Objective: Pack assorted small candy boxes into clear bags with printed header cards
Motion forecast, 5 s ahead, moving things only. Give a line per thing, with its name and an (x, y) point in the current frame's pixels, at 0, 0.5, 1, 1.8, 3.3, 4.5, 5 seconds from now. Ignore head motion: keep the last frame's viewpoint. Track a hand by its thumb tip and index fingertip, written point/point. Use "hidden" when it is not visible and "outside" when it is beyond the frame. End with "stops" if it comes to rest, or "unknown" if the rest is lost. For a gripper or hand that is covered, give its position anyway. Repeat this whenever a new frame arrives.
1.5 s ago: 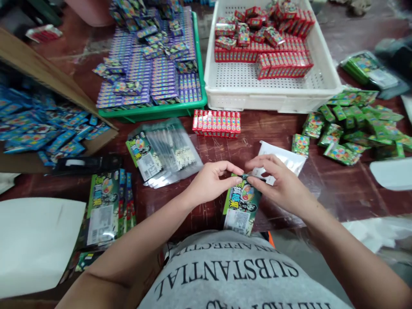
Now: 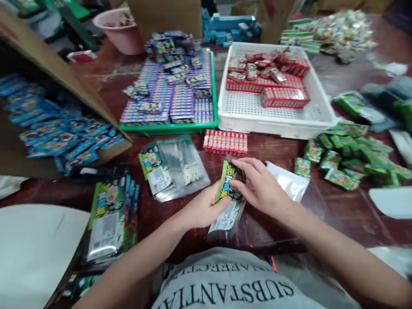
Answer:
empty clear bag with green header card: (229, 196) (235, 205) (229, 201) (228, 201) (225, 177) stops
small purple candy box: hidden hidden hidden hidden (275, 218) hidden (284, 216)
small red candy box: hidden hidden hidden hidden (291, 225) (314, 211) (322, 209)
white label sheet: (287, 183) (287, 183) (287, 183) (287, 183) (287, 183) (304, 171) (273, 147)
left hand: (232, 200)/(239, 186) (247, 206)/(246, 198) (240, 194)/(233, 184) (218, 190)/(215, 186) (271, 225)/(283, 203) (305, 223)/(314, 205) (303, 200)/(300, 175)
right hand: (235, 183)/(232, 163) (259, 190)/(254, 186) (246, 184)/(256, 160) (232, 195)/(234, 184) (294, 242)/(298, 213) (317, 227)/(316, 202) (317, 177)/(304, 157)

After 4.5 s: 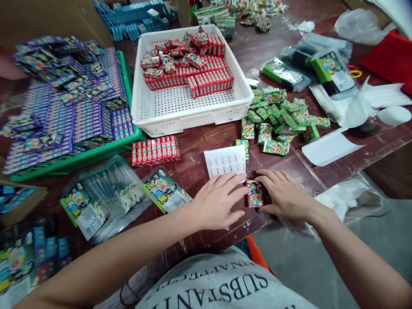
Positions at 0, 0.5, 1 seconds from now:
small purple candy box: hidden (222, 214) (226, 196)
small green candy box: (243, 149) (241, 151) (286, 180)
white label sheet: (225, 163) (196, 147) (196, 147)
left hand: (240, 214)/(246, 191) (236, 190)/(231, 165) (227, 209)/(230, 179)
right hand: (260, 207)/(255, 183) (250, 159)/(234, 144) (274, 178)/(283, 170)

